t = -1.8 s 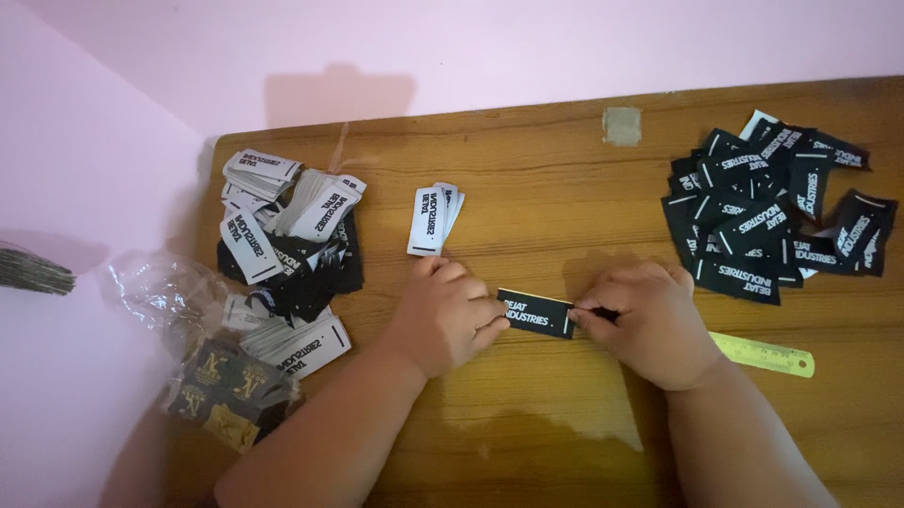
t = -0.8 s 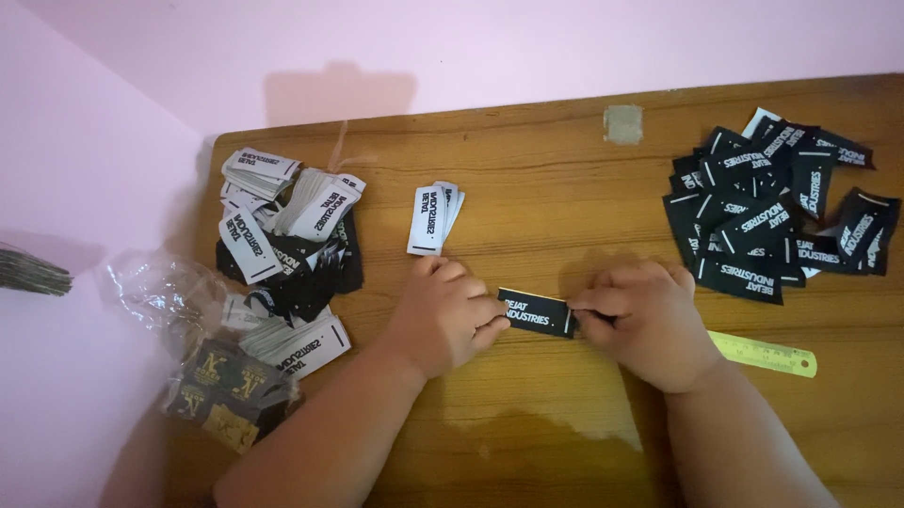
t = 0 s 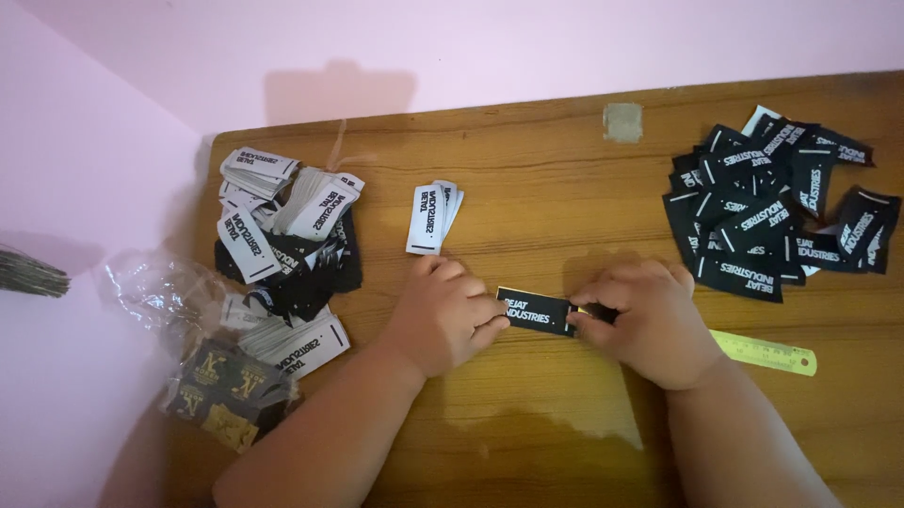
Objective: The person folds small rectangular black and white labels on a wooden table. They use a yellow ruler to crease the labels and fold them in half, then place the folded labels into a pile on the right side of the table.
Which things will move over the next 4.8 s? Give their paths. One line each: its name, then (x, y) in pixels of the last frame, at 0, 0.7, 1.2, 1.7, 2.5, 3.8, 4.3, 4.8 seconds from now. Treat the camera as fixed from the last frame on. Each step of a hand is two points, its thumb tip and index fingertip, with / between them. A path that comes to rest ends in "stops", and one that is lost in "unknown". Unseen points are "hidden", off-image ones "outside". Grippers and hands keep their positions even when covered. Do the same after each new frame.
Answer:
black label with white lettering: (535, 312) (525, 383) (543, 316) (539, 318) (516, 336) (526, 320) stops
yellow ruler: (729, 346) (706, 347) (712, 349) (705, 359) (717, 344) (726, 348) stops
left hand: (507, 318)/(497, 316) (505, 316)/(497, 298) (514, 350)/(511, 285) (500, 304)/(486, 301) (511, 317)/(504, 291) (511, 333)/(517, 296) stops
right hand: (574, 321)/(575, 308) (551, 361)/(559, 353) (573, 323)/(558, 292) (560, 330)/(572, 336) (540, 345)/(529, 318) (549, 325)/(549, 297) stops

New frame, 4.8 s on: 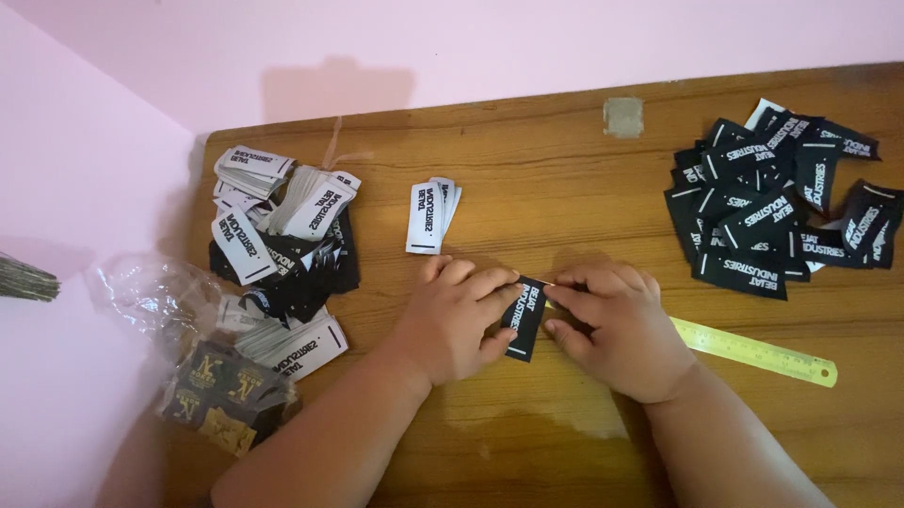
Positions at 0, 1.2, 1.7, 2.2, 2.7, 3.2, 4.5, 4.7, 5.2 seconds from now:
black label with white lettering: (524, 319) (524, 320) (525, 319) (525, 320) (525, 320) (549, 305) stops
right hand: (551, 323)/(550, 293) (552, 322)/(551, 295) (553, 323)/(552, 295) (552, 323)/(552, 294) (549, 324)/(547, 293) (557, 317)/(575, 304) (563, 306)/(567, 293) (564, 307)/(564, 291) (565, 293)/(566, 290)

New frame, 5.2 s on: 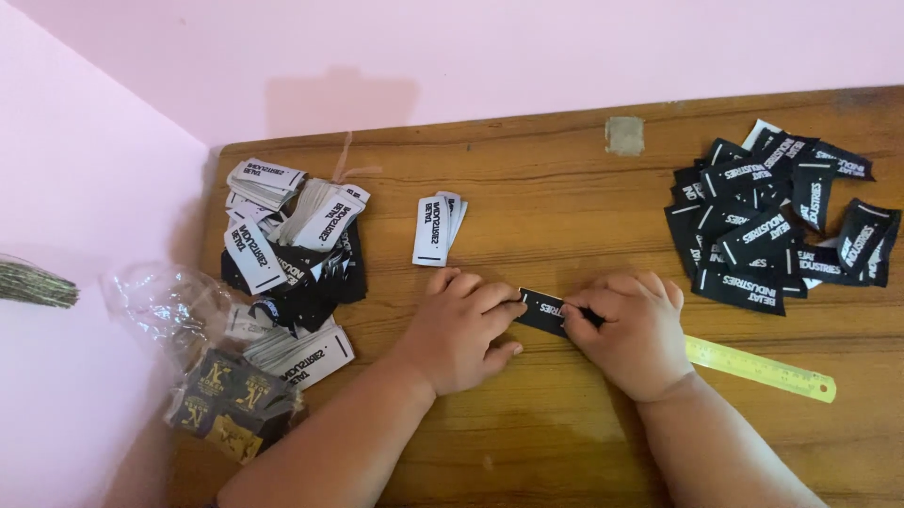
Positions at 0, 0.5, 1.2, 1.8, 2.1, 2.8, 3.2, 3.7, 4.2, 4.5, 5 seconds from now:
black label with white lettering: (554, 315) (552, 315) (552, 314) (550, 314) (551, 314) (551, 314) (553, 313) (551, 314) (551, 313) (541, 333) (549, 332)
right hand: (568, 306)/(569, 302) (580, 314)/(575, 307) (583, 320)/(588, 316) (585, 323)/(594, 319) (587, 320)/(595, 320) (588, 322)/(599, 321) (590, 320)/(601, 320) (588, 321)/(600, 321) (583, 325)/(582, 309) (560, 341)/(560, 331) (556, 337)/(562, 310)

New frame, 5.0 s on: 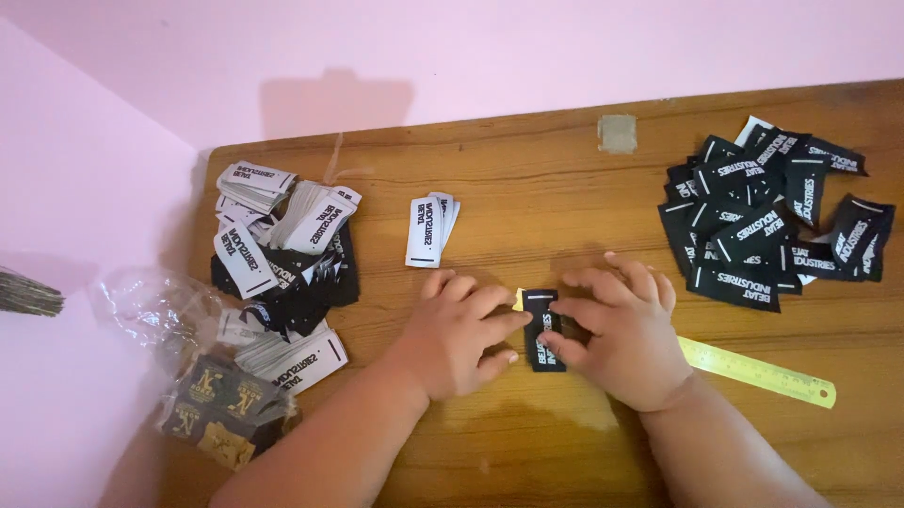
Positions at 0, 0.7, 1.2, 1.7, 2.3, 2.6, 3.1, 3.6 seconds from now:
black label with white lettering: (544, 332) (529, 332) (529, 327) (527, 325) (527, 325) (527, 324) (533, 321) (548, 310)
left hand: (512, 358)/(517, 321) (516, 350)/(514, 315) (513, 350)/(517, 312) (511, 349)/(516, 314) (511, 349)/(516, 314) (512, 348)/(516, 313) (508, 335)/(514, 311) (516, 351)/(517, 319)
right hand: (551, 337)/(556, 309) (548, 339)/(551, 304) (551, 329)/(555, 299) (553, 331)/(552, 300) (553, 326)/(553, 290) (554, 327)/(554, 289) (563, 326)/(560, 310) (562, 328)/(556, 301)

